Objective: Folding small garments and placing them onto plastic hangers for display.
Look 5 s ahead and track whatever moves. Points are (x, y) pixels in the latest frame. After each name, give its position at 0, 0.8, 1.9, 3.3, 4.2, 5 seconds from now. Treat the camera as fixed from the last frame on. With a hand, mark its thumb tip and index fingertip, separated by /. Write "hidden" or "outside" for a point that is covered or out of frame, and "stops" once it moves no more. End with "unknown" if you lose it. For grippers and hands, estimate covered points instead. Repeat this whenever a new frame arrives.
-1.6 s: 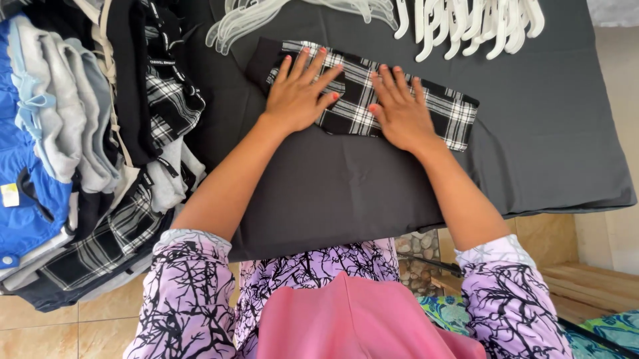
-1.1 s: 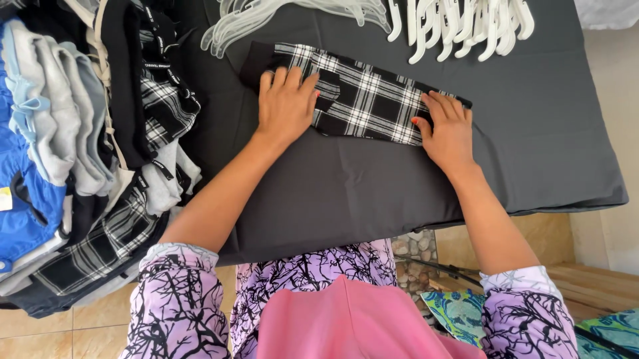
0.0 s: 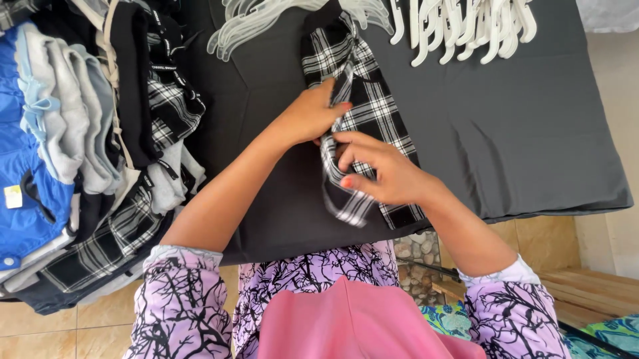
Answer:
black and white plaid pants: (361, 110) (313, 107) (313, 102) (316, 105) (318, 111) (318, 111)
left hand: (359, 114)/(345, 97) (281, 103)/(271, 66) (310, 125)/(311, 98) (294, 182)/(290, 137) (287, 134)/(271, 102) (285, 70)/(281, 47)
right hand: (344, 184)/(347, 173) (352, 97)/(355, 77) (321, 121)/(324, 91) (361, 161)/(367, 124) (361, 125)/(367, 93) (353, 101)/(349, 78)

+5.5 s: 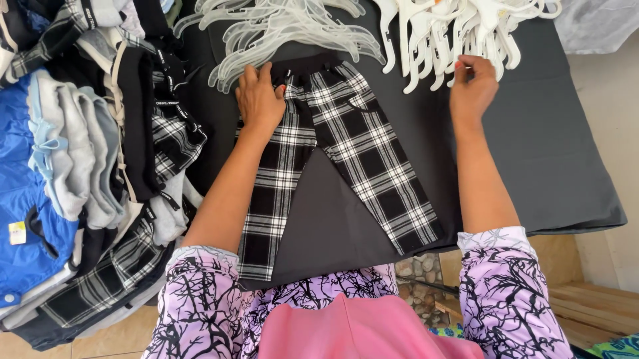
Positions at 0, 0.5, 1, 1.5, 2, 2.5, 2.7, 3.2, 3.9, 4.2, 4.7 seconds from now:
black and white plaid pants: (318, 135) (317, 134) (313, 132) (313, 133) (313, 133) (312, 132) (312, 131) (316, 130) (317, 141) (318, 144) (340, 128)
white hanger with orange band: (411, 10) (411, 10) (411, 10) (412, 2) outside outside outside outside (347, 47) (331, 44) (382, 27)
left hand: (279, 90)/(268, 65) (274, 97)/(277, 74) (284, 95)/(281, 80) (282, 93)/(281, 83) (282, 91)/(280, 80) (283, 86)/(293, 75) (284, 78)/(297, 69) (300, 85)/(315, 77) (289, 67)/(290, 60) (282, 60)/(280, 53) (280, 76)/(254, 65)
right hand: (462, 67)/(461, 60) (416, 48)/(418, 36) (397, 46)/(405, 46) (424, 33)/(428, 15) outside outside outside (465, 4)/outside (369, 44)/(367, 39) (349, 63)/(352, 44) (403, 29)/(409, 25)

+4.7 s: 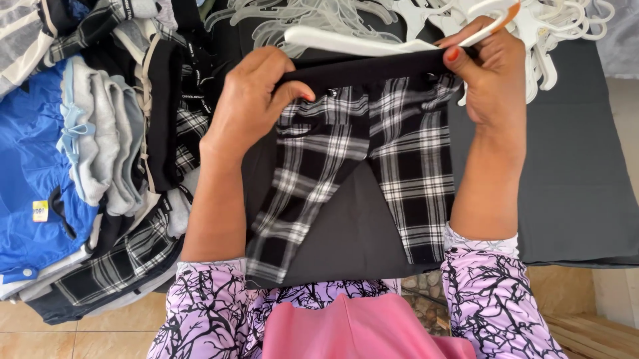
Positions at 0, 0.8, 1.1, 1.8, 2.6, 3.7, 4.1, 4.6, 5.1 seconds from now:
black and white plaid pants: (367, 145) (378, 140) (384, 131) (361, 125) (354, 127) (365, 127) (354, 158) (359, 163) (358, 163)
white hanger with orange band: (419, 47) (411, 83) (454, 51) (426, 53) (439, 41) (413, 56) (376, 59) (506, 25) (419, 44)
left hand: (313, 88)/(290, 77) (324, 84)/(302, 83) (298, 68)/(304, 72) (253, 41)/(258, 43) (238, 33)/(244, 37) (281, 70)/(259, 79) (320, 119)/(308, 110) (332, 140)/(316, 138) (330, 135)/(310, 133)
right hand: (441, 50)/(446, 46) (413, 98)/(411, 89) (433, 56)/(438, 58) (412, 64)/(415, 54) (435, 35)/(424, 47) (451, 37)/(443, 48) (423, 55)/(407, 59) (509, 38)/(530, 17) (484, 59)/(480, 47)

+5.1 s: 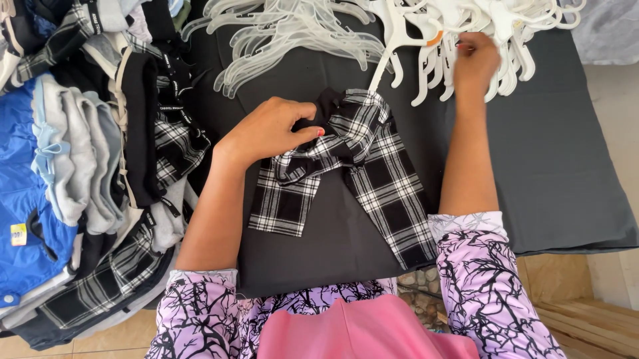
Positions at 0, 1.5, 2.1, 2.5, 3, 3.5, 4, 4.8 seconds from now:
black and white plaid pants: (345, 158) (339, 150) (345, 156) (348, 158) (332, 156) (328, 153) (358, 129) (351, 124)
white hanger with small sticker: (499, 20) (505, 6) (480, 40) (382, 92) (354, 73) (351, 63) (422, 51) (364, 69)
left hand: (316, 132)/(296, 131) (287, 104)/(305, 101) (304, 139)/(326, 139) (312, 119)/(327, 112) (286, 86)/(286, 78) (271, 84)/(266, 75) (278, 119)/(262, 109) (310, 102)/(276, 29)
right hand: (465, 49)/(461, 37) outside (545, 20)/(524, 1) (412, 75)/(409, 67) (388, 85)/(392, 58) (376, 73)/(384, 56) (443, 51)/(459, 34) (390, 71)/(392, 55)

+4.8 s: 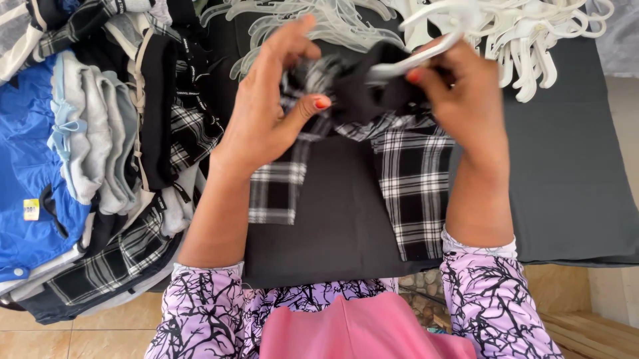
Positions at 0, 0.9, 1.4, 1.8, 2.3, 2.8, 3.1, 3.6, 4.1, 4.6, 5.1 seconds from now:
black and white plaid pants: (371, 125) (377, 115) (393, 124) (399, 122) (402, 132) (401, 128) (395, 130) (394, 136) (366, 105) (361, 117) (369, 111)
white hanger with small sticker: (387, 70) (447, 8) (479, 48) (495, 49) (439, 76) (446, 66) (452, 62) (406, 87) (336, 31) (353, 43) (370, 34)
left hand: (333, 100)/(308, 24) (306, 76)/(270, 93) (335, 107)/(319, 55) (336, 119)/(322, 61) (343, 104)/(338, 91) (325, 80)/(322, 67) (315, 80)/(319, 67) (355, 133)/(345, 71) (302, 86)/(290, 42) (305, 91)/(297, 45) (319, 84)/(292, 15)
right hand: (413, 73)/(418, 57) (458, 48)/(503, 19) (504, 22)/(492, 36) (590, 15)/(572, 22) (483, 35)/(489, 45) (475, 30)/(480, 34) (484, 24)/(486, 30) (448, 39)/(450, 39) (450, 107)/(469, 14) (453, 105)/(464, 23) (439, 77)/(453, 80)

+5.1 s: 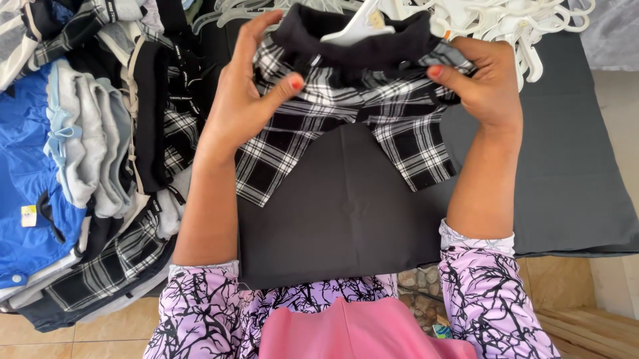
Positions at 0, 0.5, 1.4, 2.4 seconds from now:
black and white plaid pants: (359, 108) (358, 104) (358, 100) (427, 48)
white hanger with small sticker: (357, 31) (353, 31) (394, 28) hidden
left hand: (308, 82)/(278, 15) (296, 86)/(289, 56) (277, 63)/(270, 32) (272, 77)/(259, 76)
right hand: (428, 72)/(442, 73) (450, 53)/(451, 14) (440, 82)/(444, 56) (568, 17)/(573, 17)

